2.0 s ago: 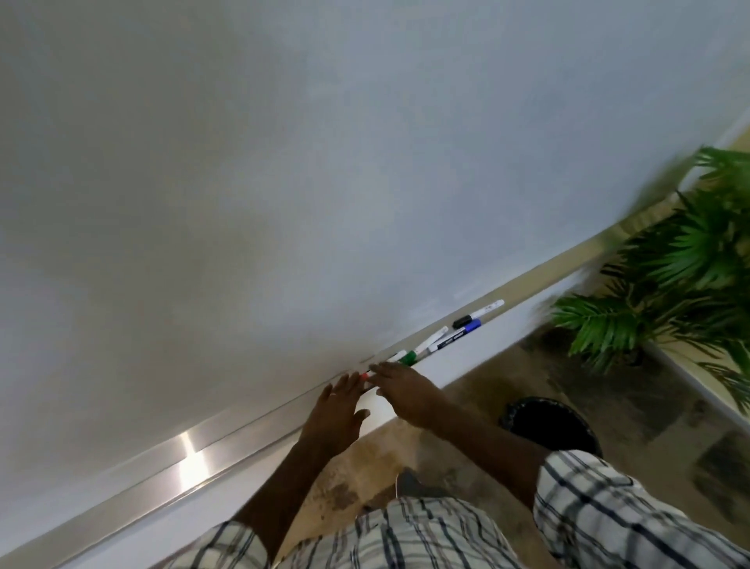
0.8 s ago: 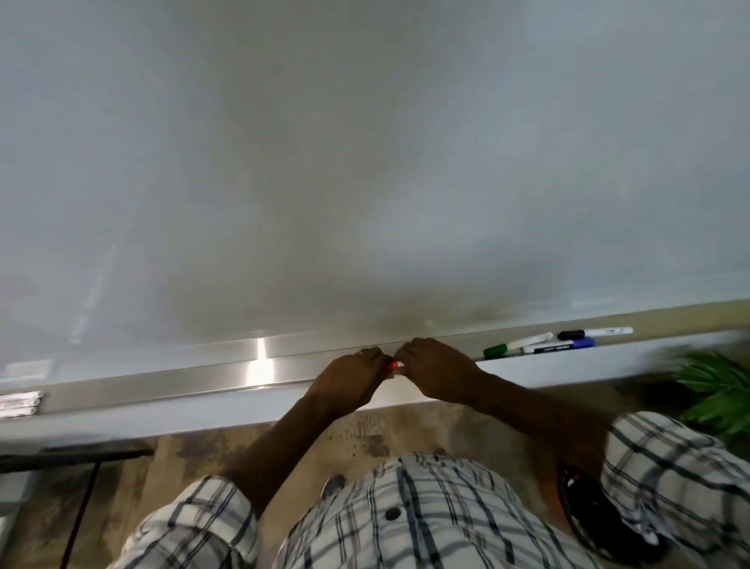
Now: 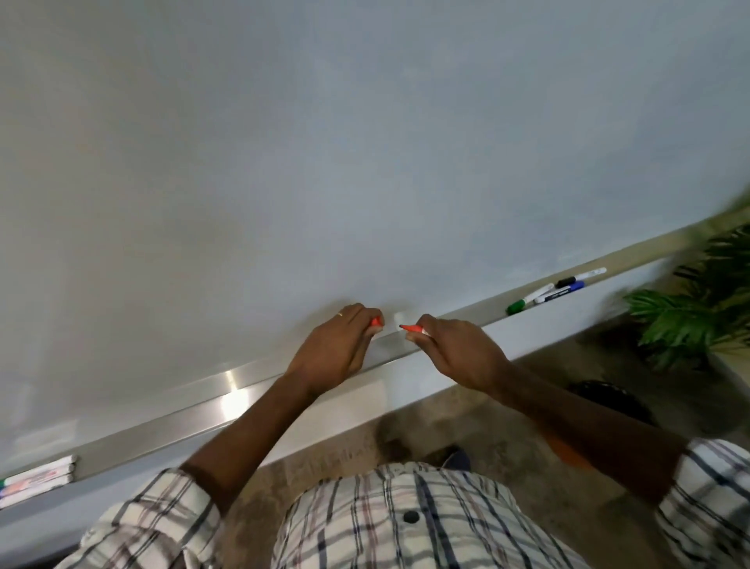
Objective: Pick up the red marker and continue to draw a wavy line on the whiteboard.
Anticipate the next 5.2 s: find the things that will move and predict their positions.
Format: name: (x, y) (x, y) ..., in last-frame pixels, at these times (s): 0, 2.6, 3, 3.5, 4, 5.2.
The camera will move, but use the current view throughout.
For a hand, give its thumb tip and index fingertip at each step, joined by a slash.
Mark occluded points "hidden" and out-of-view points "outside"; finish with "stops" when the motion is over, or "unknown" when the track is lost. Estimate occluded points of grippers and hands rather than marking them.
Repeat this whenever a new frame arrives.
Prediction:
red whiteboard marker: (420, 331) (355, 150) (361, 34) (376, 84) (393, 95) (393, 148)
left hand: (376, 325)/(379, 322) outside outside outside outside outside
right hand: (410, 331)/(419, 328) (314, 97)/(318, 77) outside (321, 37)/(331, 33) (339, 53)/(341, 35) (358, 108)/(355, 81)

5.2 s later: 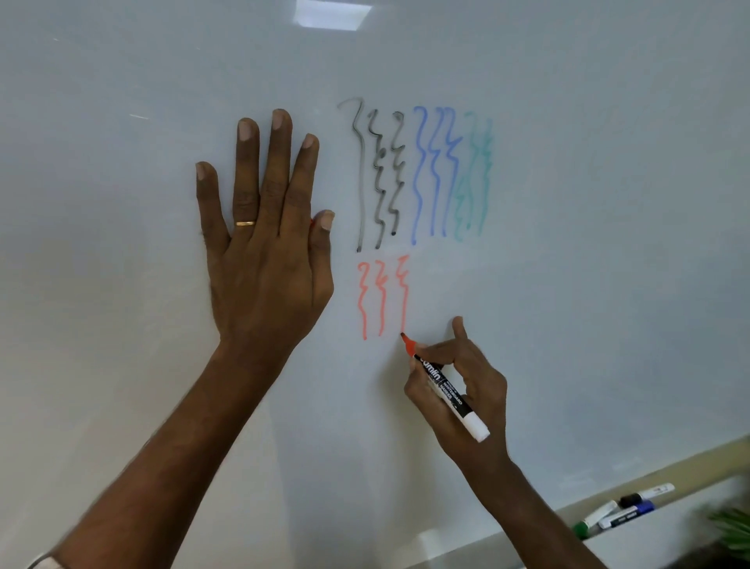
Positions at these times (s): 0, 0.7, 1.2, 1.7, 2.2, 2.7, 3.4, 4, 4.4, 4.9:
red whiteboard marker: (449, 392) (475, 388) (498, 392) (478, 428) (461, 444) (438, 469) (443, 497) (403, 548) outside outside
red marker cap: hidden (312, 231) (327, 341) (358, 414) (364, 438) (367, 462) (370, 493) (349, 552) outside outside
left hand: (314, 211)/(291, 136) (318, 228)/(295, 173) (341, 359)/(339, 331) (359, 429)/(356, 395) (363, 449)/(371, 429) (363, 471)/(372, 458) (365, 504)/(376, 486) (353, 566)/(353, 553) outside outside
right hand: (421, 362)/(423, 351) (440, 363)/(446, 351) (474, 393)/(475, 384) (474, 433)/(473, 432) (452, 476)/(457, 448) (440, 494)/(430, 474) (444, 525)/(435, 507) (421, 560)/(414, 542) outside outside

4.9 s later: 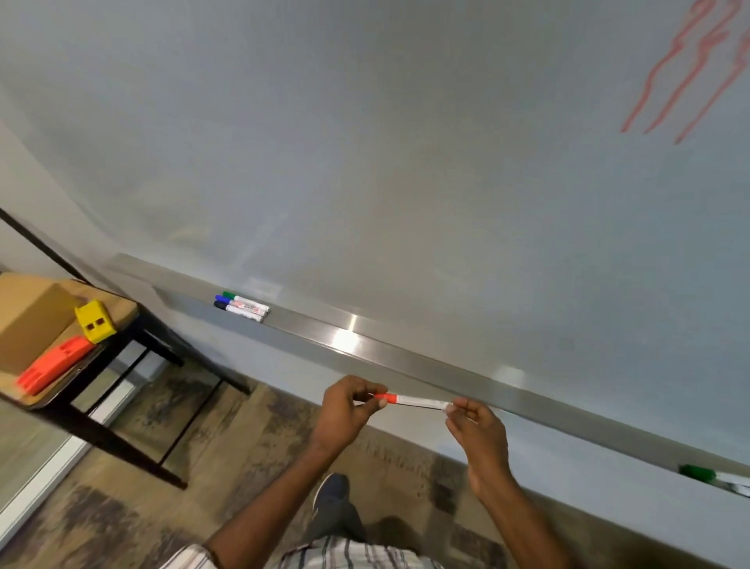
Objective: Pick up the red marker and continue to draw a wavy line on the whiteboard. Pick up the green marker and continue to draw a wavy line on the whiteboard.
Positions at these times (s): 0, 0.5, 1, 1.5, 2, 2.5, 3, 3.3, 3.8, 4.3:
red whiteboard marker: (415, 401) (323, 349) (295, 331) (297, 332) (293, 331) (285, 328) stops
red marker cap: (384, 398) (296, 346) (274, 321) (276, 324) (263, 320) stops
left hand: (384, 401)/(384, 389) (288, 343)/(289, 337) (266, 329)/(268, 314) (270, 334)/(275, 314) (277, 346)/(284, 317) (309, 357)/(317, 329) (396, 403)/(407, 370) (479, 454)/(492, 419) (621, 542)/(640, 500) (719, 512)/(726, 482)
right hand: (448, 410)/(452, 404) (343, 348)/(343, 344) (305, 333)/(311, 333) (301, 341)/(314, 333) (298, 339)/(309, 327) (336, 367)/(352, 350) (416, 402)/(444, 381) (506, 465)/(541, 443) (647, 562)/(694, 556) outside

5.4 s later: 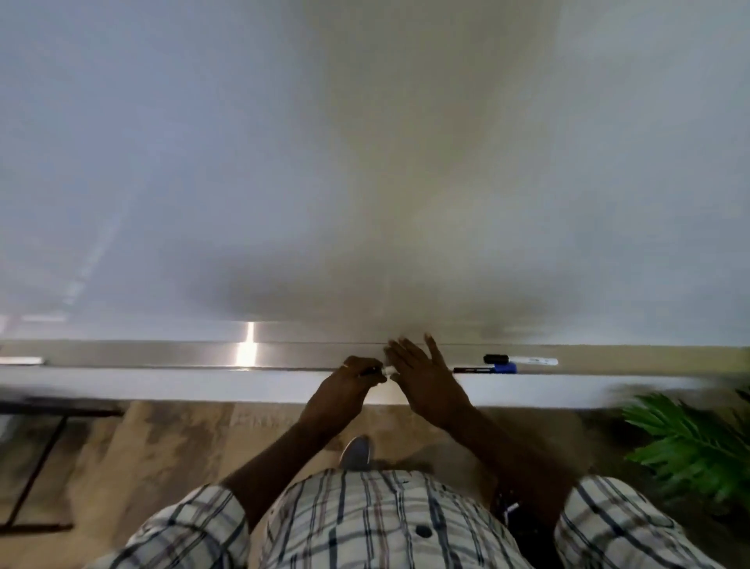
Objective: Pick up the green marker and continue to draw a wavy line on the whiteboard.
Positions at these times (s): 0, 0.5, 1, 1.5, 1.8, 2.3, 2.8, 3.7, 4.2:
green whiteboard marker: (387, 371) (343, 374) (264, 376) (221, 346) (196, 313) (81, 224) outside (105, 178) (60, 40)
green marker cap: (371, 372) (336, 376) (242, 376) (179, 346) (131, 310) outside outside outside outside
left hand: (367, 388)/(379, 380) (327, 387)/(326, 382) (221, 387)/(236, 366) (147, 356)/(167, 341) (98, 323)/(116, 306) outside outside outside outside
right hand: (397, 374)/(391, 353) (348, 385)/(343, 372) (255, 393)/(251, 374) (171, 352)/(204, 349) (117, 324)/(158, 321) outside outside outside outside

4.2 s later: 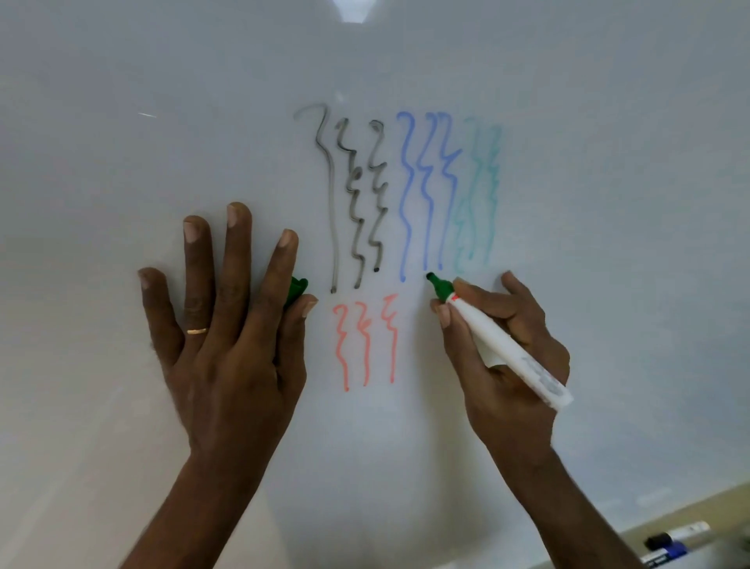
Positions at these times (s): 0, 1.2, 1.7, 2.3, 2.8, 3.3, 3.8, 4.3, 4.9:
green whiteboard marker: (502, 343) (490, 462) (507, 460) (500, 475) (478, 513) outside outside outside outside
green marker cap: (296, 289) (301, 295) (301, 330) (314, 470) (310, 560) outside outside outside outside
left hand: (289, 291)/(267, 235) (293, 304)/(276, 264) (307, 342)/(298, 306) (335, 507)/(324, 461) outside/(317, 557) outside outside outside outside
right hand: (454, 312)/(462, 300) (454, 424)/(457, 411) (474, 469)/(465, 429) outside/(431, 524) outside outside outside outside outside

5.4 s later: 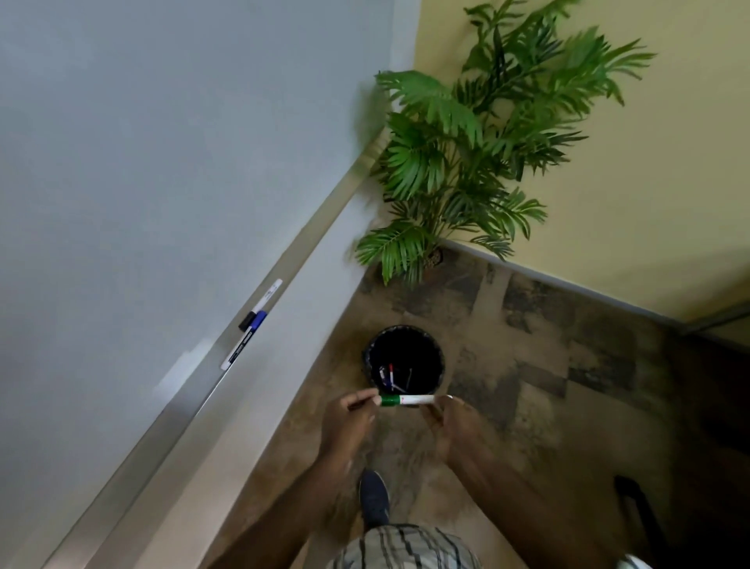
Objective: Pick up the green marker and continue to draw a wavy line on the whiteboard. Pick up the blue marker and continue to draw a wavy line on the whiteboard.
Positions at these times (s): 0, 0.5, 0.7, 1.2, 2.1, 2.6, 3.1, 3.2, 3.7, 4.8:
green whiteboard marker: (409, 400) (408, 359) (408, 359) (408, 359) hidden hidden hidden hidden hidden hidden
green marker cap: (389, 400) (401, 340) (401, 340) hidden hidden hidden hidden hidden hidden hidden
blue whiteboard marker: (244, 340) (244, 340) (244, 340) (244, 340) (244, 340) (216, 376) (173, 360) (167, 371) (86, 545) outside
left hand: (380, 403)/(378, 395) (380, 334)/(375, 334) (374, 356)/(364, 352) (327, 375)/(314, 359) (242, 370)/(236, 349) (204, 393)/(204, 377) (179, 412)/(152, 414) (173, 418)/(148, 416) outside outside
right hand: (434, 402)/(435, 402) (440, 349)/(444, 350) (426, 369)/(432, 365) (352, 374)/(358, 353) (248, 360)/(226, 344) (247, 359)/(222, 365) (163, 375)/(167, 360) (155, 386)/(162, 372) (91, 542)/(88, 532) outside

